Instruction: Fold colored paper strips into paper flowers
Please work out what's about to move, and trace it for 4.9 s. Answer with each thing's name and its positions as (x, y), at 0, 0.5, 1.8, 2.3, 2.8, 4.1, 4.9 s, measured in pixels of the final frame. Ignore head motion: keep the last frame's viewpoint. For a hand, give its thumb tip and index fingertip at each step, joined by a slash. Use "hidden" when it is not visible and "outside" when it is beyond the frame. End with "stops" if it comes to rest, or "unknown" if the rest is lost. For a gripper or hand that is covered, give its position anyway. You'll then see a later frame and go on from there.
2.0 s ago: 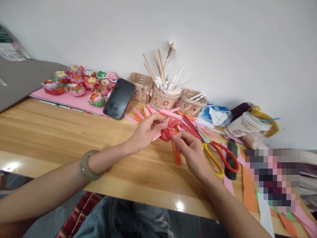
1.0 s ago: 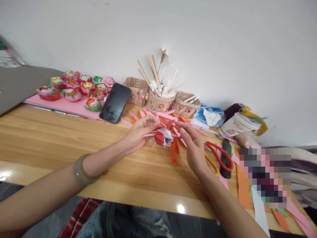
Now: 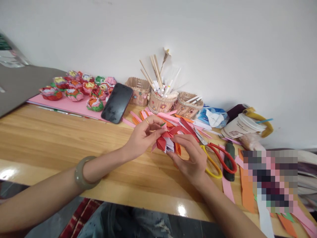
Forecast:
red, pink and white paper flower: (166, 141) (175, 138) (173, 152) (174, 151) (173, 147) (168, 146) (169, 147)
left hand: (166, 130)/(163, 126) (168, 151)/(175, 127) (167, 158)/(181, 147) (171, 156)/(174, 146) (170, 140)/(173, 138) (171, 143)/(166, 141) (173, 144)/(167, 140)
right hand: (168, 149)/(169, 140) (175, 146)/(178, 135) (180, 136)/(183, 142) (181, 134)/(183, 139) (178, 135)/(177, 135) (174, 143)/(173, 147) (175, 142)/(175, 145)

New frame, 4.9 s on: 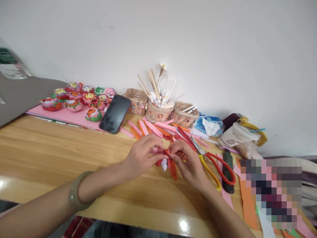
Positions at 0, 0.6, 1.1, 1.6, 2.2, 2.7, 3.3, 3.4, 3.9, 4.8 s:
red, pink and white paper flower: (165, 159) (166, 161) (165, 164) (162, 161) (162, 159) (163, 157) (163, 149) (162, 149) (161, 148) (163, 149)
left hand: (169, 155)/(163, 152) (168, 154)/(167, 154) (167, 155)/(165, 153) (165, 152)/(165, 152) (160, 150)/(163, 152) (164, 147)/(167, 145) (163, 144)/(161, 147) (163, 143)/(159, 147) (160, 140)/(155, 144) (161, 139)/(161, 141)
right hand: (171, 153)/(171, 157) (170, 149)/(171, 153) (168, 154)/(172, 154) (171, 156)/(169, 158) (168, 153)/(165, 154) (170, 153)/(165, 153) (167, 149)/(169, 159) (166, 150)/(170, 160) (164, 152)/(167, 162) (158, 167)/(163, 137)

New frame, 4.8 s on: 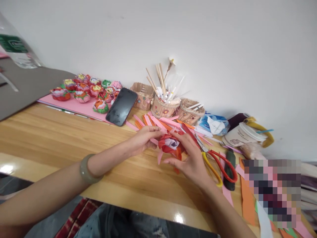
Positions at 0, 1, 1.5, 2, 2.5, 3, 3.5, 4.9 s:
red, pink and white paper flower: (168, 143) (176, 142) (176, 146) (167, 145) (169, 147) (169, 148) (170, 150) (166, 158)
left hand: (167, 133)/(166, 135) (170, 140)/(175, 133) (170, 142)/(176, 140) (171, 138)/(169, 134) (170, 146)/(171, 143) (172, 147)/(171, 147) (173, 147)/(170, 148) (172, 149)/(169, 147)
right hand: (162, 159)/(169, 131) (168, 148)/(179, 131) (169, 150)/(174, 139) (166, 162)/(170, 143) (174, 150)/(171, 142) (175, 152)/(171, 143) (177, 150)/(172, 144) (170, 146)/(172, 148)

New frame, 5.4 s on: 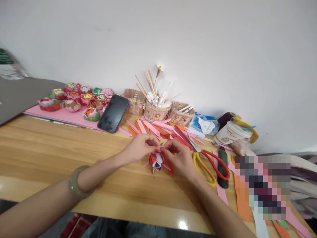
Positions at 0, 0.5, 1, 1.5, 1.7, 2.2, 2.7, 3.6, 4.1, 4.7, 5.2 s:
red, pink and white paper flower: (157, 158) (158, 156) (160, 145) (159, 147) (159, 146) (159, 143) (160, 140) (160, 147) (160, 147) (162, 150) (163, 149)
left hand: (160, 149)/(159, 149) (157, 145)/(162, 148) (164, 158)/(164, 142) (162, 155)/(163, 144) (165, 156)/(165, 144) (170, 153)/(160, 143) (160, 141)/(159, 136) (164, 147)/(162, 143) (162, 147)/(163, 144) (162, 151)/(163, 149) (163, 151)/(165, 149)
right hand: (161, 149)/(163, 151) (166, 151)/(162, 152) (171, 148)/(168, 146) (165, 145)/(169, 154) (165, 145)/(170, 155) (164, 145)/(170, 156) (163, 145)/(167, 155) (168, 147)/(166, 139) (165, 152)/(163, 148) (168, 155)/(166, 147) (167, 156)/(167, 148)

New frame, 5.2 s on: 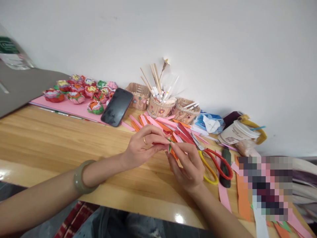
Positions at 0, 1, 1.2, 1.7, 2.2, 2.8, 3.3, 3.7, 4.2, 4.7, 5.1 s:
red, pink and white paper flower: (167, 145) (166, 147) (165, 146) (165, 147) (166, 147) (162, 155) (158, 156) (158, 156) (160, 151) (162, 149) (163, 140)
left hand: (167, 147)/(169, 144) (166, 148)/(161, 153) (166, 149)/(161, 152) (166, 149)/(162, 151) (167, 149)/(164, 149) (166, 146)/(164, 146) (167, 146)/(165, 146) (166, 148)/(162, 143) (163, 143)/(164, 146) (167, 153)/(173, 144) (167, 148)/(169, 139)
right hand: (170, 152)/(172, 143) (171, 153)/(166, 145) (171, 153)/(165, 147) (169, 152)/(167, 146) (171, 150)/(170, 148) (169, 142)/(170, 146) (164, 149)/(165, 148) (164, 147)/(167, 148) (169, 146)/(165, 147) (173, 147)/(168, 144) (168, 142)/(169, 150)

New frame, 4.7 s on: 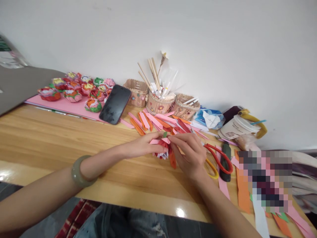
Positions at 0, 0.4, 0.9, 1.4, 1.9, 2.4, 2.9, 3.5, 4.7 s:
red, pink and white paper flower: (161, 145) (163, 136) (163, 134) (162, 135) (163, 137) (161, 138) (163, 140) (162, 142) (163, 147)
left hand: (168, 149)/(173, 141) (167, 144)/(169, 135) (169, 141)/(167, 130) (165, 135)/(164, 125) (162, 123)/(165, 131) (164, 143)/(168, 135) (166, 142)/(169, 138) (164, 140)/(166, 140) (167, 139)/(167, 141)
right hand: (173, 143)/(168, 140) (168, 138)/(169, 147) (168, 139)/(172, 149) (175, 141)/(176, 149) (181, 141)/(177, 129) (167, 143)/(165, 135) (172, 144)/(168, 139) (169, 147)/(167, 145) (172, 140)/(173, 145)

